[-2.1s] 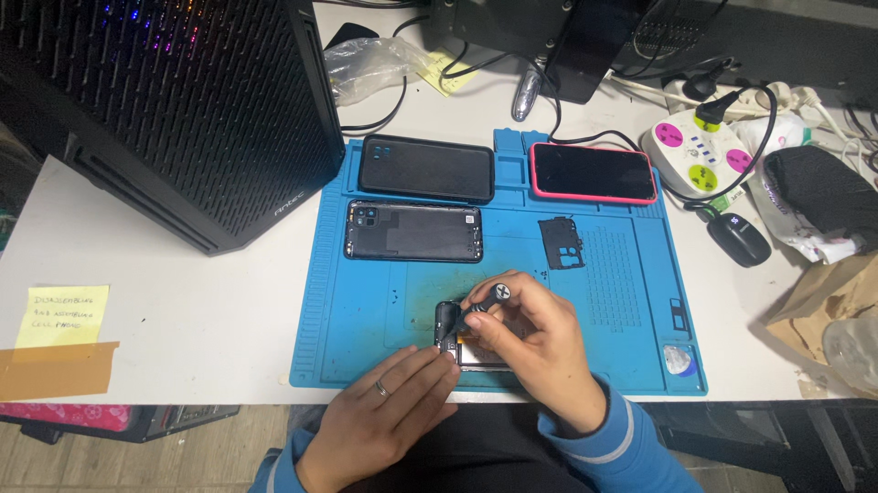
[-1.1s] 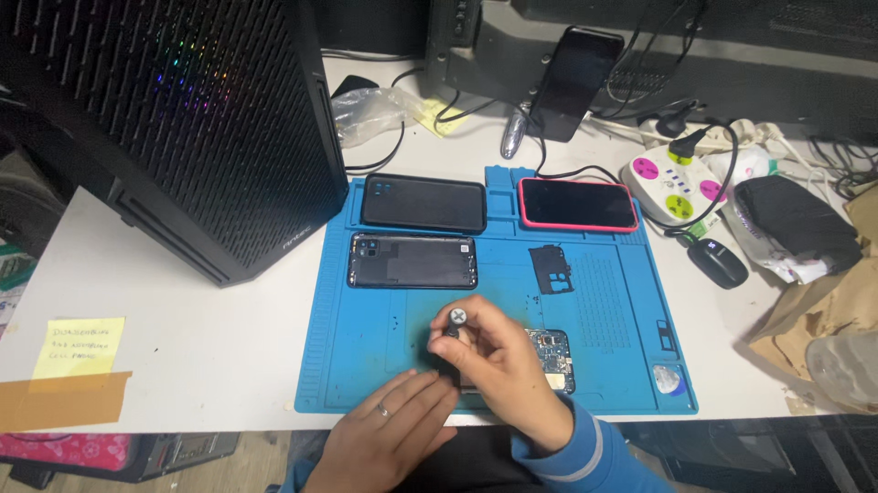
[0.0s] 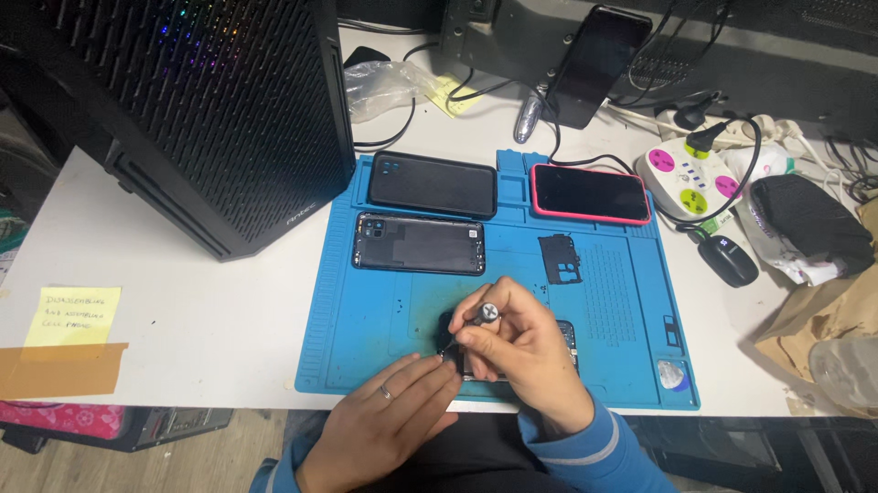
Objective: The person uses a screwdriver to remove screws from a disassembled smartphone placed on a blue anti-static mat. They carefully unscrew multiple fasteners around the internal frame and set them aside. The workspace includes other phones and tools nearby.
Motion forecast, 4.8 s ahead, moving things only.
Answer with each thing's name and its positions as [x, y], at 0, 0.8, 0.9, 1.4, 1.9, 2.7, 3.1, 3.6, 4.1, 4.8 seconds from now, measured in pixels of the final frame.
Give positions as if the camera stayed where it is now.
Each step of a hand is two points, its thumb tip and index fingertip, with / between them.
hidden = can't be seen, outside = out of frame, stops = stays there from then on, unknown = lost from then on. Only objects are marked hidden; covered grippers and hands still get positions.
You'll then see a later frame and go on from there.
black precision screwdriver with silver cap: [468, 327] [469, 324] [467, 326] [468, 331] [473, 330] [615, 325] [614, 330] stops
left hand: [459, 417]/[458, 379] [457, 418]/[457, 380] [457, 417]/[456, 381] [457, 414]/[453, 381] [457, 415]/[456, 380] [411, 358]/[407, 332] [392, 309]/[403, 301] [400, 300]/[394, 300] [451, 354]/[452, 349] [458, 358]/[458, 349]
right hand: [461, 330]/[485, 326] [467, 324]/[486, 321] [477, 325]/[461, 304] [470, 332]/[463, 327] [466, 338]/[489, 340] [623, 321]/[631, 322] [617, 328]/[628, 327] [617, 331]/[624, 328] stops

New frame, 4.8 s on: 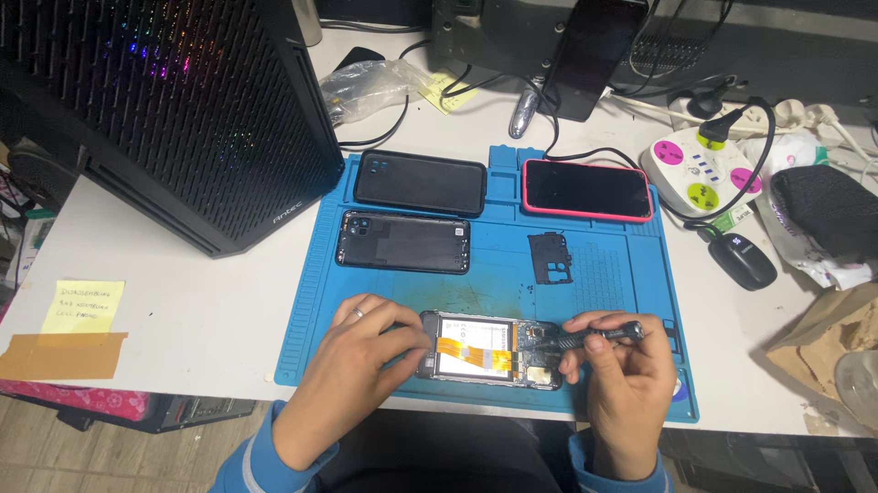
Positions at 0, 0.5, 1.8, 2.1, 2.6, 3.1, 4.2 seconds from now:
black precision screwdriver with silver cap: [587, 337] [590, 338] [455, 318] [454, 318] [446, 326] [436, 339] [439, 339]
left hand: [429, 358]/[429, 349] [423, 355]/[420, 342] [438, 423]/[437, 389] stops
right hand: [591, 334]/[601, 334] [592, 337]/[602, 334] [453, 317]/[457, 316] [453, 319]/[455, 315] [450, 326]/[439, 315] [444, 336]/[434, 334] [434, 340]/[431, 323]

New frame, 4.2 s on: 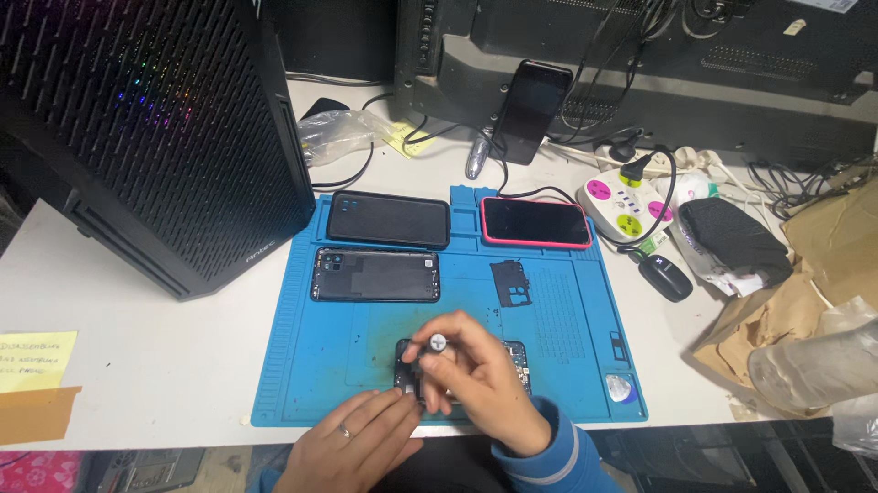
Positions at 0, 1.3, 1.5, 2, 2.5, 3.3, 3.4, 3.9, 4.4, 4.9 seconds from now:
black precision screwdriver with silver cap: [427, 357] [417, 357] [417, 362] [415, 367] [422, 350] [447, 344] [470, 333] [469, 340] [478, 340] [480, 342]
left hand: [426, 447]/[419, 414] [425, 446]/[418, 413] [426, 448]/[417, 415] [426, 446]/[417, 410] [425, 445]/[416, 413] [425, 449]/[418, 415] [419, 451]/[416, 414] [349, 348]/[347, 342] [363, 352]/[365, 352] [401, 397]/[399, 400]
right hand: [423, 358]/[419, 343] [426, 353]/[404, 349] [412, 364]/[432, 361] [413, 368]/[429, 363] [422, 354]/[411, 339] [426, 351]/[441, 344] [457, 338]/[472, 328] [462, 341]/[478, 337] [470, 340]/[484, 337] [471, 341]/[486, 339]

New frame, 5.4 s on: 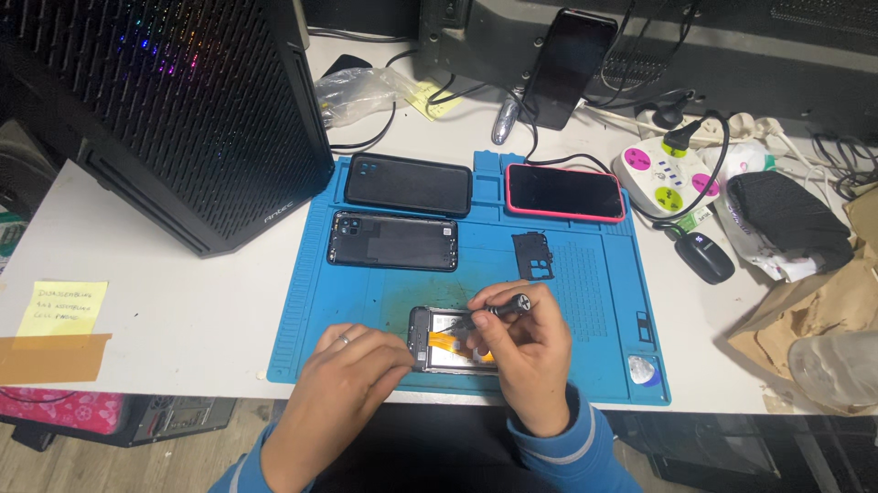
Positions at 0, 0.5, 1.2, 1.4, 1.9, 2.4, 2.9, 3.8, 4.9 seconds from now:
black precision screwdriver with silver cap: [488, 315] [489, 316] [488, 316] [489, 316] [459, 329] [446, 331] [425, 336] [421, 343] [421, 347]
right hand: [481, 314]/[495, 310] [479, 315]/[496, 311] [481, 314]/[495, 310] [481, 314]/[496, 311] [447, 336]/[457, 325] [434, 340]/[443, 329] [417, 351]/[416, 324] [413, 346]/[435, 339] [412, 350]/[439, 346]

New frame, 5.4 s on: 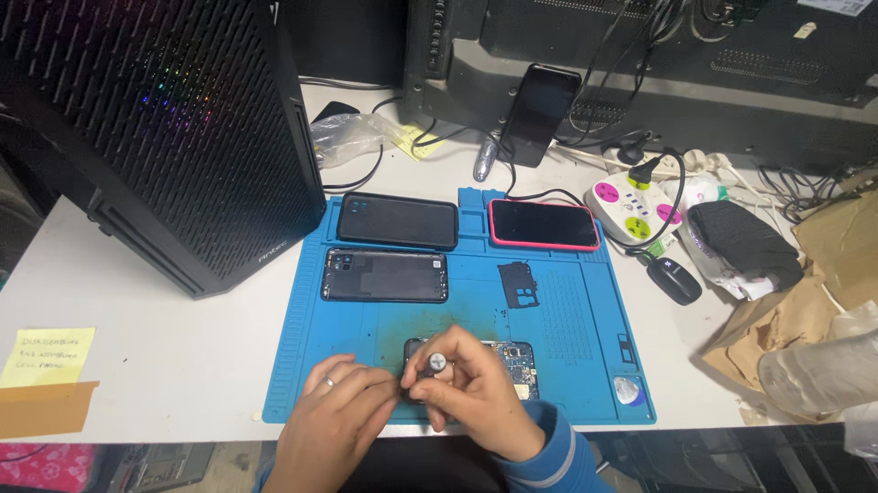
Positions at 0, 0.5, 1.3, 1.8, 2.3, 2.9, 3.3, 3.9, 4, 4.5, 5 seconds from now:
black precision screwdriver with silver cap: [425, 374] [421, 372] [432, 365] [451, 358] [451, 363] [441, 365] [434, 368] [424, 369] [423, 366] [506, 351] [509, 356]
left hand: [394, 400]/[396, 394] [395, 397]/[398, 390] [398, 397]/[400, 391] [396, 395]/[398, 383] [404, 404]/[401, 395] [402, 401]/[401, 395] [403, 402]/[402, 394] [400, 398]/[398, 392] [399, 396]/[395, 392] [353, 364]/[355, 339] [350, 352]/[362, 350]
right hand: [412, 383]/[426, 371] [424, 374]/[407, 354] [429, 369]/[420, 355] [435, 367]/[459, 360] [442, 371]/[453, 361] [431, 373]/[451, 370] [424, 379]/[431, 363] [413, 375]/[439, 375] [409, 374]/[450, 372] [499, 355]/[515, 352] [502, 360]/[513, 356]

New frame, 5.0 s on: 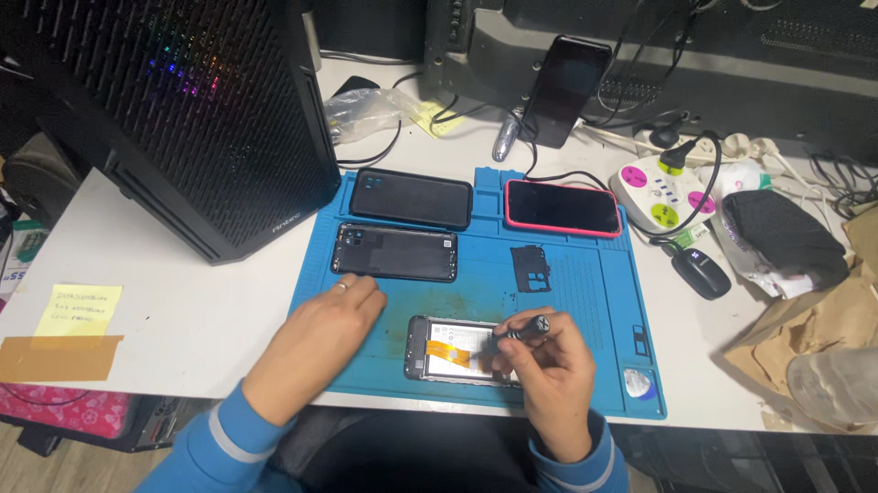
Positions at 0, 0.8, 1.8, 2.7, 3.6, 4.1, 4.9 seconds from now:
black precision screwdriver with silver cap: [513, 336] [512, 338] [513, 337] [510, 337] [458, 347] [454, 348] [431, 353]
left hand: [357, 323]/[368, 322] [422, 378]/[423, 374] [421, 383]/[420, 374] [409, 385]/[422, 377] stops
right hand: [506, 340]/[517, 336] [508, 341]/[526, 341] [509, 339]/[524, 337] [506, 342]/[522, 340] [456, 351]/[461, 344] [445, 356]/[454, 345] [440, 348]/[425, 350]

